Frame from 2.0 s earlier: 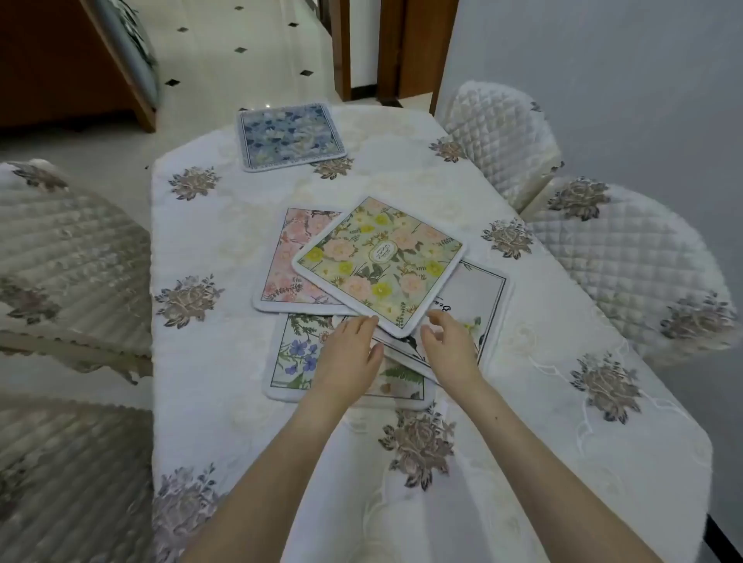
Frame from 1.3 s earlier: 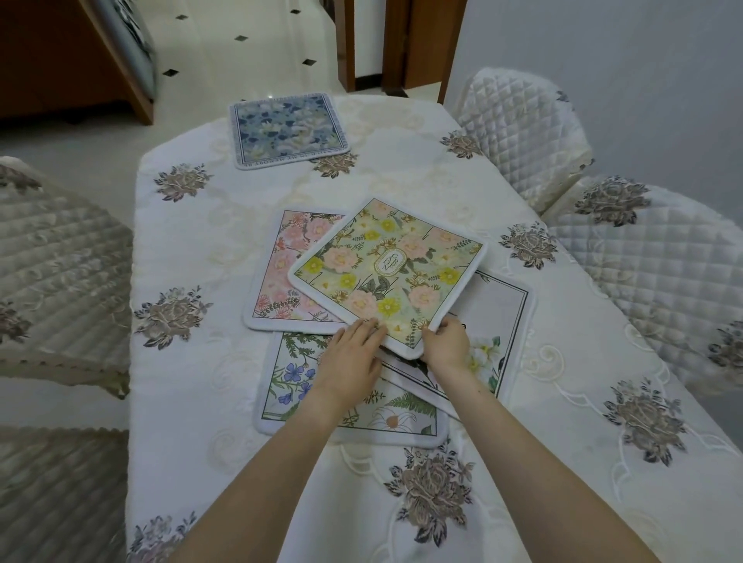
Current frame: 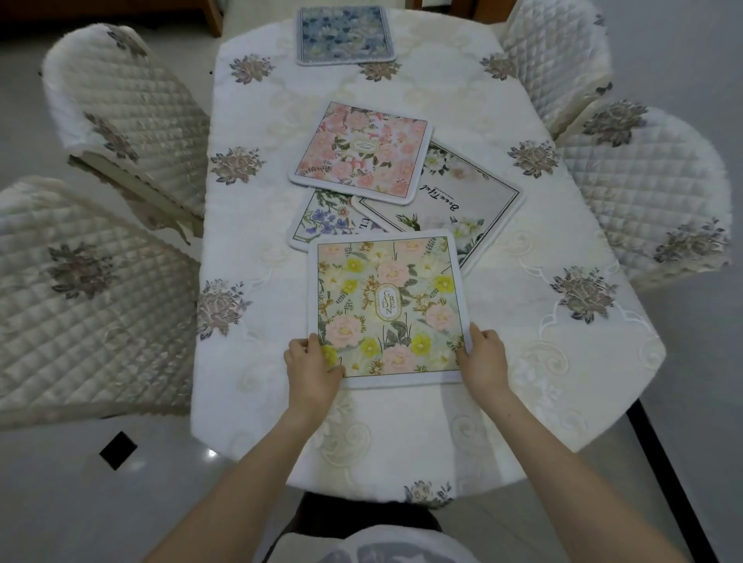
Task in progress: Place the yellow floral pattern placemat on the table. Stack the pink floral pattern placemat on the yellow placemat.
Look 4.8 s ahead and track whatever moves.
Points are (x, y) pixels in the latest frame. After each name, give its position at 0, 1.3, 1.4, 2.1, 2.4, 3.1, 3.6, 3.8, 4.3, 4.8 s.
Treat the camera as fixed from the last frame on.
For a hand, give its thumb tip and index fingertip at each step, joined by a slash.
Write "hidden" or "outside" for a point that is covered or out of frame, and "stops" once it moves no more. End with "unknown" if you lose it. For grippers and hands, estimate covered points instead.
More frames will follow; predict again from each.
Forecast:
yellow floral placemat: (388, 304) (386, 363) (389, 374) stops
pink floral placemat: (362, 149) (362, 149) (362, 149) (362, 149) (363, 145) (367, 166) (375, 236) (378, 262) (383, 320) (386, 345)
left hand: (340, 365)/(322, 345) (376, 429)/(372, 389) (373, 430)/(370, 394) (369, 226)/(360, 207) (333, 176)/(318, 164) (311, 196)/(301, 195) (319, 289)/(301, 280) (321, 319)/(298, 308) (329, 401)/(301, 388) (320, 397)/(305, 391)
right hand: (463, 348)/(468, 334) (417, 407)/(412, 366) (417, 407)/(413, 366) (412, 217)/(423, 190) (396, 187)/(417, 167) (405, 200)/(417, 192) (422, 282)/(433, 272) (434, 306)/(451, 286) (451, 373)/(455, 353) (464, 373)/(470, 375)

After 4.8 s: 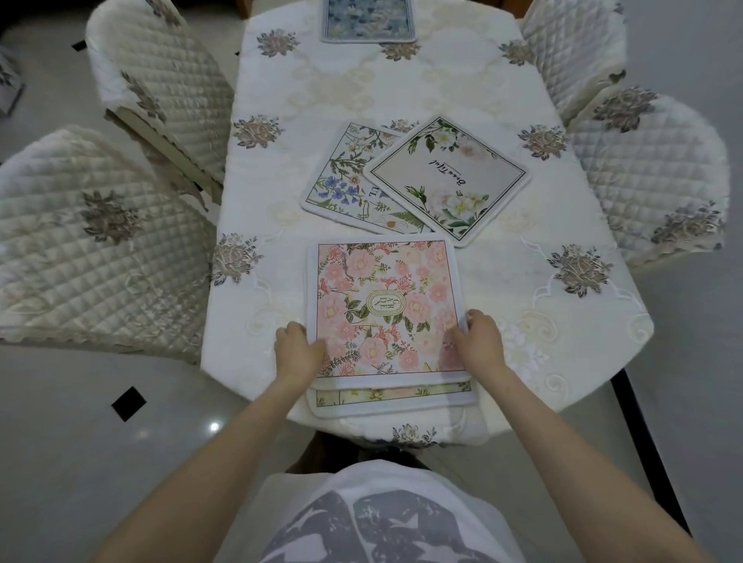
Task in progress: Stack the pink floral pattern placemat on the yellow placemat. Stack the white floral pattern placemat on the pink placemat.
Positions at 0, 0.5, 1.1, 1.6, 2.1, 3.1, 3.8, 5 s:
pink floral placemat: (385, 305) (388, 324) (387, 327) (386, 335) stops
white floral placemat with cursive lettering: (447, 175) (447, 175) (447, 175) (447, 175) (446, 175) (444, 184) (416, 224) (385, 325)
left hand: (320, 341)/(307, 337) (311, 349)/(306, 342) (310, 356)/(306, 349) (356, 260)/(345, 242) (397, 157)/(390, 143) (388, 167)/(392, 145) (353, 223)/(354, 196) (326, 383)/(315, 356)
right hand: (456, 330)/(462, 332) (467, 333)/(469, 330) (471, 337)/(465, 334) (464, 271)/(476, 260) (473, 210)/(488, 207) (477, 218)/(502, 200) (478, 262)/(492, 234) (460, 352)/(463, 322)

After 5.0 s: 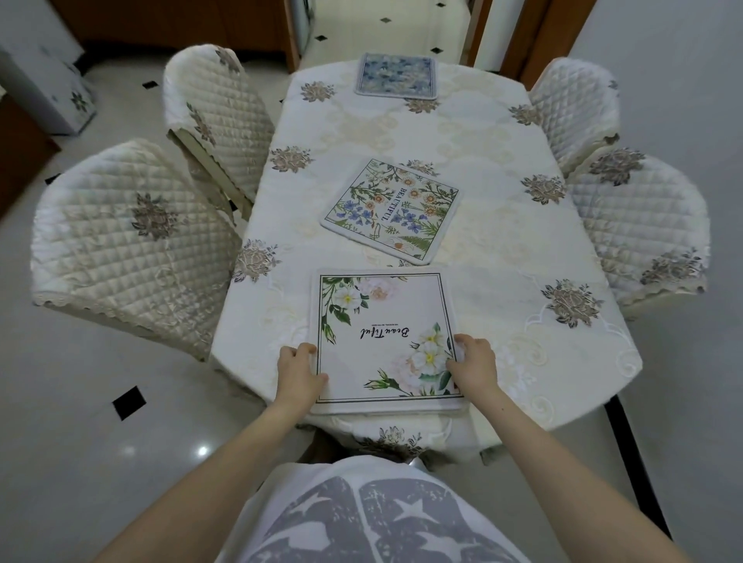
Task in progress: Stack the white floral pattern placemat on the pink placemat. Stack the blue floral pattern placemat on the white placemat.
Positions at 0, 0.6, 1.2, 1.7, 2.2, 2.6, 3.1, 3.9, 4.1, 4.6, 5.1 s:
white floral placemat with cursive lettering: (384, 335) (384, 336) (386, 350) (386, 350) (386, 350) (386, 350) (386, 350) (386, 350) (386, 350) (386, 350) (386, 416)
blue and orange wildflower placemat: (391, 208) (391, 208) (391, 208) (391, 208) (392, 200) (391, 192) (383, 239) (383, 329) stops
left hand: (322, 377)/(315, 351) (326, 367)/(313, 350) (342, 292)/(335, 280) (358, 210)/(352, 201) (355, 204)/(346, 190) (348, 189)/(346, 173) (331, 249)/(325, 230) (327, 354)/(316, 332) (326, 352)/(316, 330) (326, 360)/(317, 333) (325, 364)/(322, 333)
right hand: (451, 363)/(456, 336) (450, 357)/(455, 339) (443, 297)/(449, 283) (431, 234)/(442, 225) (427, 232)/(434, 223) (443, 220)/(440, 206) (452, 264)/(446, 242) (458, 343)/(452, 325) (459, 342)/(453, 326) (451, 350)/(451, 331) (444, 348)/(451, 330)

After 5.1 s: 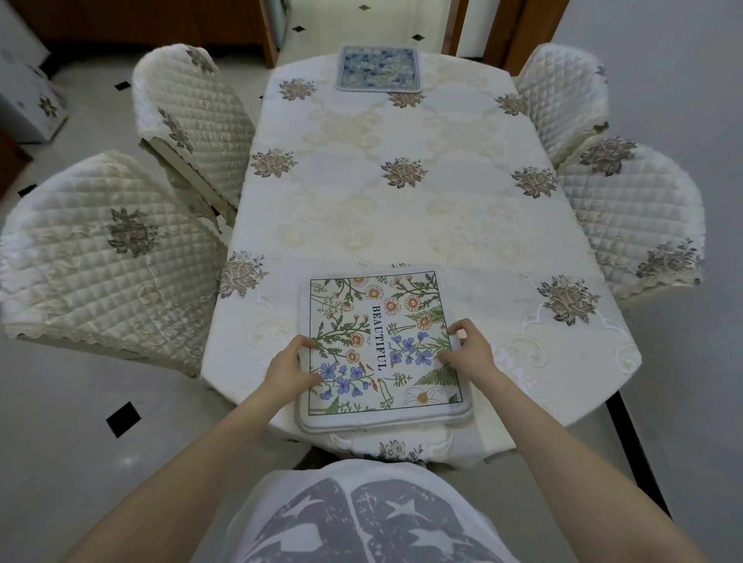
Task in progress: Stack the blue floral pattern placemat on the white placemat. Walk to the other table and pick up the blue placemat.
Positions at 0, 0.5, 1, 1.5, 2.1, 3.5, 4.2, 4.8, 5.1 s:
white floral placemat with cursive lettering: (387, 426) (412, 424) (427, 440) (426, 437) hidden hidden hidden hidden hidden
blue and orange wildflower placemat: (380, 342) (406, 337) (423, 351) (422, 350) (448, 340) stops
left hand: (320, 380)/(315, 349) (352, 373)/(347, 339) (371, 384)/(364, 352) (384, 382)/(370, 332) (361, 329)/(353, 298) outside outside outside outside
right hand: (442, 357)/(448, 337) (470, 350)/(474, 329) (489, 368)/(495, 347) (459, 378)/(464, 327) (417, 320)/(423, 295) outside outside outside outside

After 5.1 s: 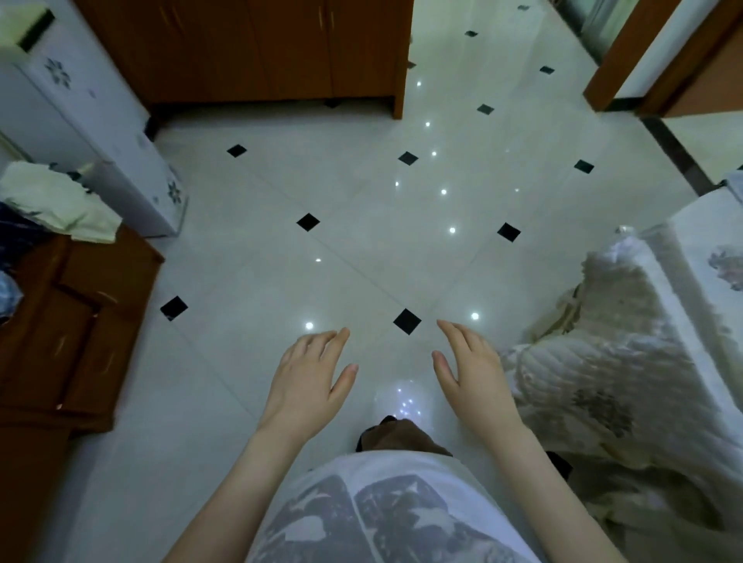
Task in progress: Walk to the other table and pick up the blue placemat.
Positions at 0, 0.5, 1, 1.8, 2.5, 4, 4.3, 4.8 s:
blue placemat with lettered border: (737, 183) (737, 183) (737, 183) (737, 183) (737, 183) outside outside outside
left hand: (351, 363)/(342, 331) (394, 202)/(391, 188) (457, 88)/(467, 81) (627, 46)/(632, 50) (739, 51)/outside outside outside outside
right hand: (440, 354)/(443, 324) (446, 211)/(453, 196) (499, 119)/(515, 112) (652, 83)/(667, 82) (741, 88)/outside outside outside outside

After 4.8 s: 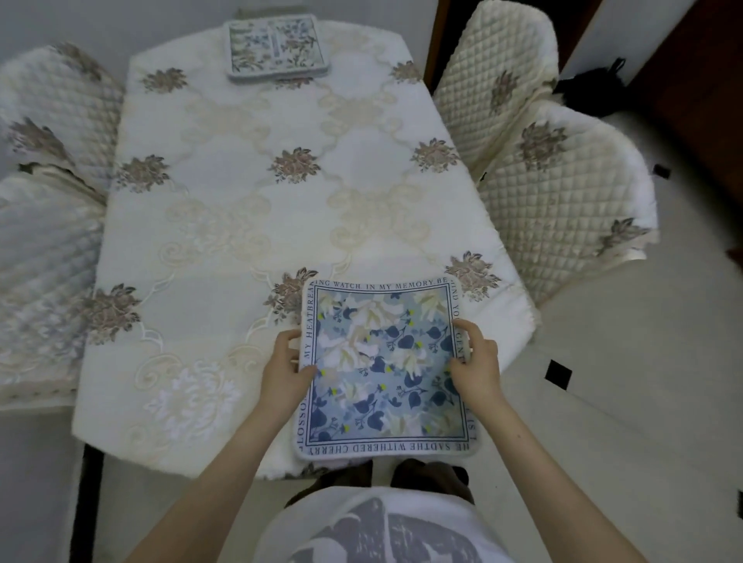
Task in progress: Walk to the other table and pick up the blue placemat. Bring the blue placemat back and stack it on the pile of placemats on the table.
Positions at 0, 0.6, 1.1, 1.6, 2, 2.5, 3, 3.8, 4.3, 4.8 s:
blue placemat with lettered border: (384, 362) (585, 358) outside outside outside outside (723, 86) outside outside outside
left hand: (317, 365)/(305, 334) (524, 331)/(536, 304) (715, 358)/(742, 338) outside outside outside (700, 76)/(696, 59) outside outside outside
right hand: (461, 359)/(452, 323) (689, 402)/(692, 366) outside outside outside outside outside outside outside outside

